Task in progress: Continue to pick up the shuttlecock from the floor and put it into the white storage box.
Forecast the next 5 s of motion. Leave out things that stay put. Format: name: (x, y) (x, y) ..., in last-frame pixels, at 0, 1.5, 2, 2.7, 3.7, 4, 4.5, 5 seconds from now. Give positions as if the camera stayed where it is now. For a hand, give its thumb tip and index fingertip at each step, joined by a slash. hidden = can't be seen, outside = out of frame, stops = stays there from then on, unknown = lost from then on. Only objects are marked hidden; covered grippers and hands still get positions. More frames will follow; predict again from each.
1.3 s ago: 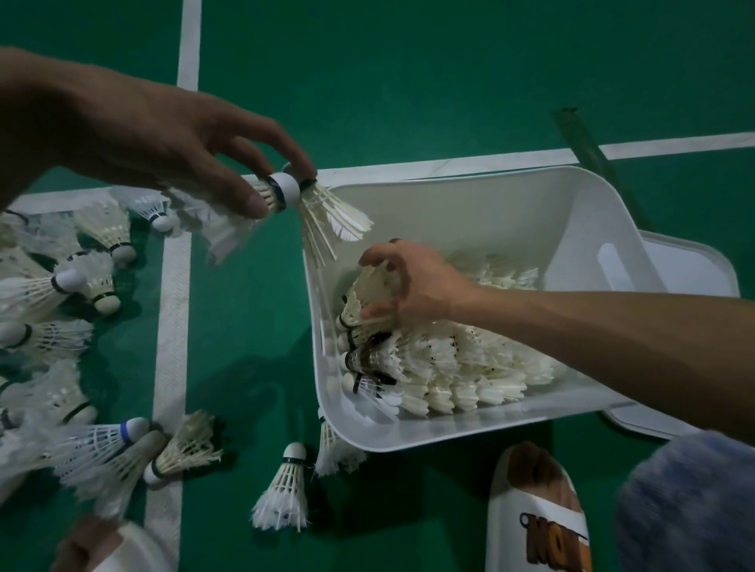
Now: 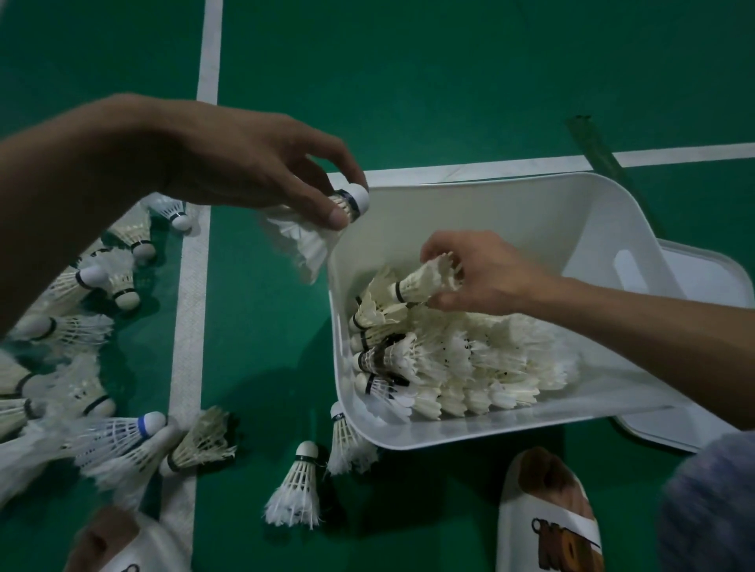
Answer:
white shuttlecock with black band: (316, 228) (442, 271) (416, 291) hidden hidden hidden hidden hidden
cream feather shuttlecock with split feathers: (425, 281) (391, 297) (391, 297) hidden hidden hidden hidden hidden
frayed yellowish shuttlecock: (198, 443) (198, 443) (198, 443) (198, 443) (200, 405) (185, 322) (158, 213) (169, 174)
all-white shuttlecock: (136, 465) (136, 465) (136, 465) (136, 465) (161, 469) (182, 377) (181, 280) (217, 224)
plastic shuttlecock with blue band: (116, 436) (116, 436) (116, 436) (116, 436) (130, 472) (152, 397) (175, 303) (197, 277)
left hand: (348, 228)/(371, 204) (414, 239)/(402, 215) (389, 236)/(378, 223) (209, 415)/(215, 368) (209, 423)/(217, 384) (206, 338)/(197, 306) (185, 221)/(159, 195) (192, 184)/(175, 173)
right hand: (426, 302)/(419, 258) (451, 290)/(446, 240) (407, 322)/(399, 259) (164, 357)/(167, 320) (209, 332)/(214, 296) (217, 297)/(216, 247) (152, 256)/(178, 198) (184, 251)/(204, 210)

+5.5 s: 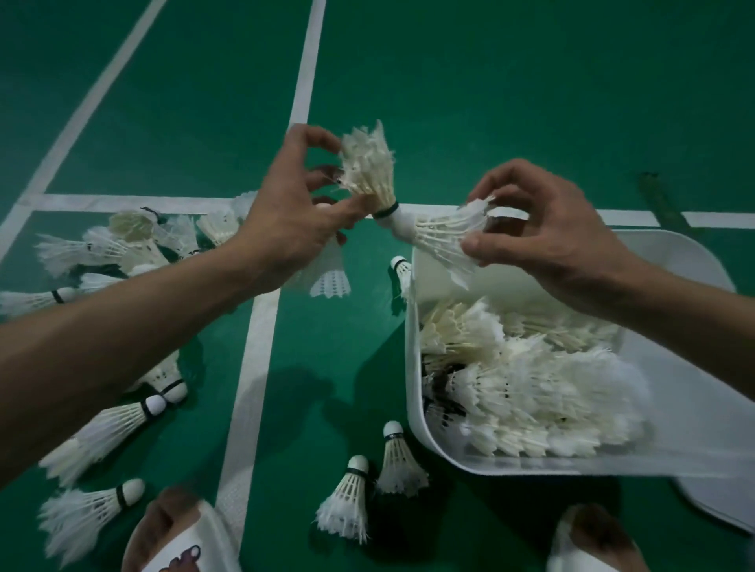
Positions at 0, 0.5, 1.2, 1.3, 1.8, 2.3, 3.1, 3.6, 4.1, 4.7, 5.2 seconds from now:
frayed yellowish shuttlecock: (370, 172) (501, 227) (536, 242) (535, 248) (557, 278) (567, 278) hidden hidden hidden hidden hidden
all-white shuttlecock: (444, 233) (566, 303) (502, 319) (501, 317) hidden hidden hidden hidden hidden hidden hidden
plastic shuttlecock with blue band: (327, 271) (412, 286) (458, 280) (458, 287) (472, 314) (484, 300) (538, 299) (583, 292) (581, 309) (559, 324) (552, 322)
left hand: (379, 202)/(344, 155) (497, 244)/(503, 200) (539, 261)/(536, 216) (535, 269)/(535, 225) (547, 300)/(554, 254) (500, 287)/(519, 260) (531, 283)/(521, 268) (563, 306)/(553, 274) (534, 313)/(549, 279) (489, 343)/(535, 312) (462, 338)/(525, 309)
right hand: (450, 250)/(471, 209) (572, 315)/(575, 284) (495, 339)/(511, 304) (506, 336)/(511, 291) (545, 300)/(552, 241) (572, 301)/(571, 270) (536, 357)/(524, 288) (569, 322)/(567, 281) (564, 327)/(571, 293) (547, 345)/(549, 311) (552, 340)/(544, 303)

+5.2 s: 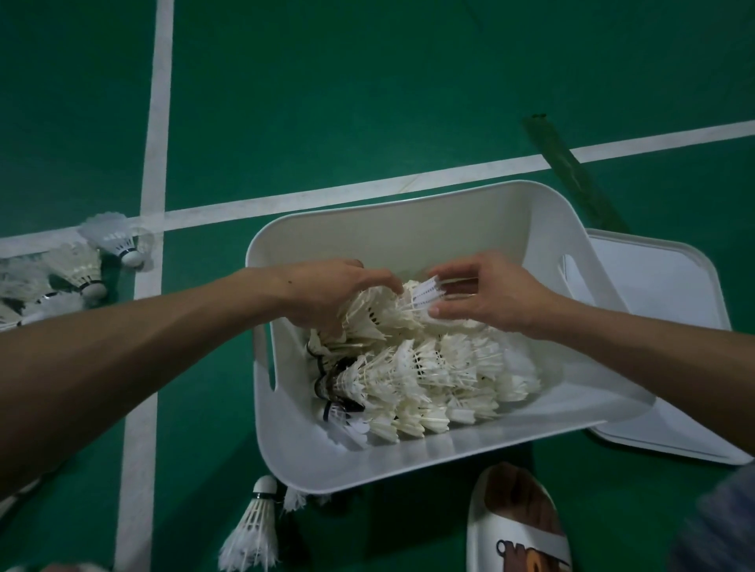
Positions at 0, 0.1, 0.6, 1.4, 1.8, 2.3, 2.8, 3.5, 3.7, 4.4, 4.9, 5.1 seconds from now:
bluish plastic shuttlecock with dark band: (113, 237) (113, 237) (113, 237) (113, 237) (113, 237) (126, 262) (131, 235) (203, 166) (318, 164) (481, 269) (440, 283) (445, 278)
cream feather shuttlecock with black band: (78, 269) (78, 269) (78, 269) (78, 269) (78, 269) (78, 269) (108, 301) (138, 177) (236, 193) (364, 328) (371, 303) (401, 272)
white feather shuttlecock with black band: (26, 281) (26, 281) (26, 281) hidden hidden hidden hidden (108, 210) (192, 215) (331, 317) (330, 299) (361, 277)
left hand: (344, 331)/(405, 286) (344, 329)/(403, 283) (357, 327)/(402, 266) (83, 257)/(65, 222) (53, 273)/(29, 235) (80, 311)/(86, 249) (102, 279)/(122, 265) (113, 161)/(131, 110) (225, 159)/(262, 109) (388, 306)/(444, 269) (380, 275)/(428, 239) (401, 240)/(438, 206)
right hand: (430, 315)/(423, 276) (421, 306)/(422, 267) (416, 314)/(417, 256) (86, 252)/(93, 201) (74, 261)/(54, 207) (125, 266)/(96, 236) (139, 247)/(112, 214) (232, 199)/(206, 141) (335, 193)/(321, 145) (492, 290)/(488, 254) (444, 311)/(439, 257) (454, 296)/(450, 231)

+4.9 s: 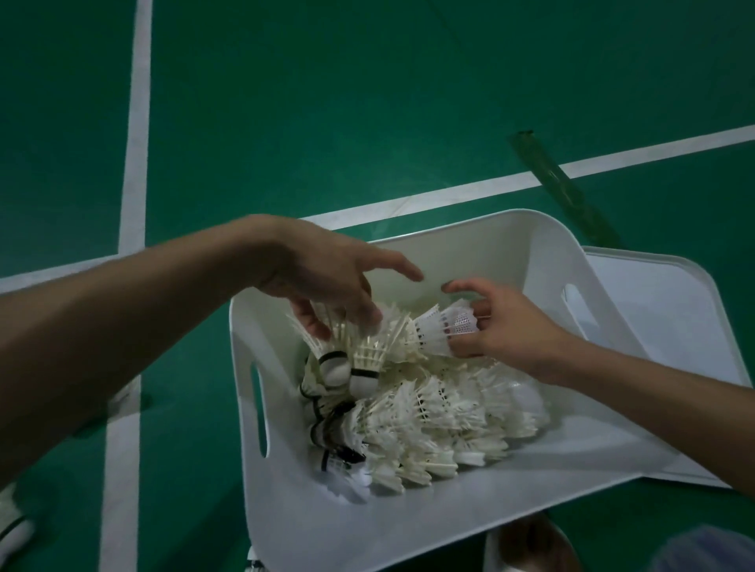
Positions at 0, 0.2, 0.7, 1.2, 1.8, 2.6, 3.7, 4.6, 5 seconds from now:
cream feather shuttlecock with black band: (372, 351) (404, 320) (461, 349) (524, 314) (466, 312) (469, 332) hidden hidden hidden
white feather shuttlecock with black band: (327, 348) (360, 326) (420, 340) (388, 353) (376, 354) (506, 303) (524, 307) (490, 299) (485, 302)
left hand: (380, 321)/(429, 277) (402, 285)/(438, 245) (460, 318)/(488, 252) (417, 335)/(499, 267) (402, 336)/(465, 275) (484, 297)/(510, 236) (478, 346)/(499, 275) (475, 298)/(479, 251) (372, 350)/(440, 297)
right hand: (448, 349)/(439, 289) (458, 334)/(450, 265) (460, 334)/(456, 248) (506, 325)/(499, 267) (464, 336)/(465, 286) (481, 319)/(494, 243) (506, 319)/(510, 274) (498, 292)/(489, 275) (491, 299)/(494, 267)

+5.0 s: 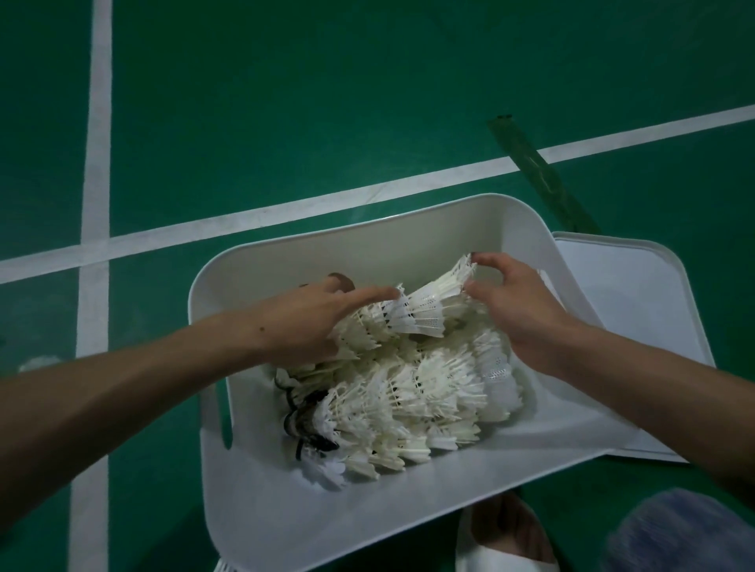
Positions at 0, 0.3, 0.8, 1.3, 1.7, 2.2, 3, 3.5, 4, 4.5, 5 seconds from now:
ragged white feather shuttlecock: hidden hidden hidden (59, 393) (59, 393) (59, 393) (51, 331) (27, 344) (91, 305) (320, 323) (276, 282)
white feather shuttlecock with dark band: hidden hidden hidden (231, 296) (231, 296) (231, 296) (102, 257) (5, 345) (205, 250) (421, 320) (333, 386)
left hand: (342, 337)/(409, 282) (351, 330)/(414, 283) (348, 343)/(401, 280) (197, 234)/(200, 188) (132, 286)/(130, 245) (82, 390)/(94, 306) (69, 353)/(43, 297) (74, 375)/(17, 299) (142, 345)/(112, 258) (328, 356)/(357, 276) (290, 315)/(296, 239)
right hand: (462, 283)/(466, 251) (460, 288)/(457, 250) (468, 285)/(471, 236) (224, 223)/(232, 185) (184, 268)/(189, 240) (245, 299)/(217, 274) (124, 274)/(88, 238) (3, 377)/outside (167, 284)/(167, 237) (428, 357)/(414, 306) (322, 408)/(314, 359)

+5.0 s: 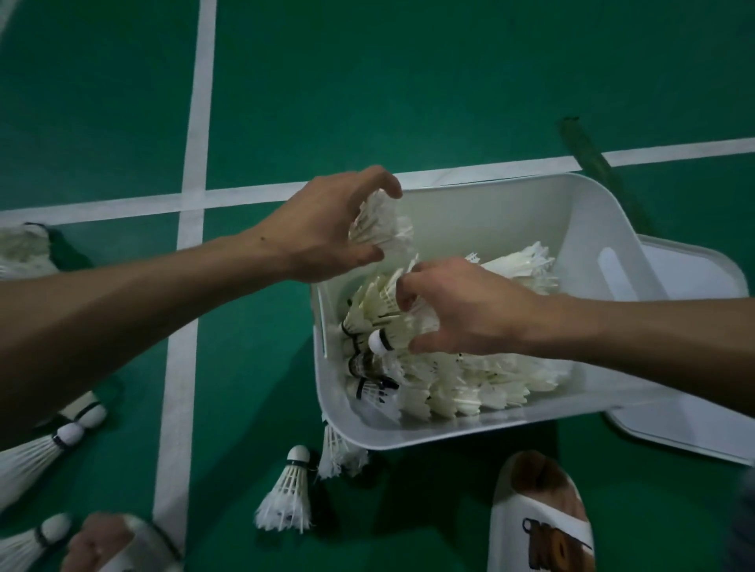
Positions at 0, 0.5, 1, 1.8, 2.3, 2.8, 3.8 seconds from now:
ragged white feather shuttlecock: (380, 224) (379, 247) (382, 252) (407, 311) (416, 393) (397, 391) hidden
white feather shuttlecock with dark band: (401, 333) (374, 401) (383, 400) (386, 402) (386, 402) (386, 402) hidden
left hand: (386, 255)/(399, 191) (384, 277)/(400, 214) (385, 284)/(406, 217) (408, 340)/(425, 285) (374, 277)/(376, 238) (335, 275)/(337, 233) (287, 484)/(295, 434)
right hand: (401, 341)/(395, 301) (364, 416)/(386, 384) (377, 428)/(372, 377) (408, 345)/(415, 281) (424, 415)/(407, 357) (395, 420)/(376, 365) (233, 552)/(253, 490)

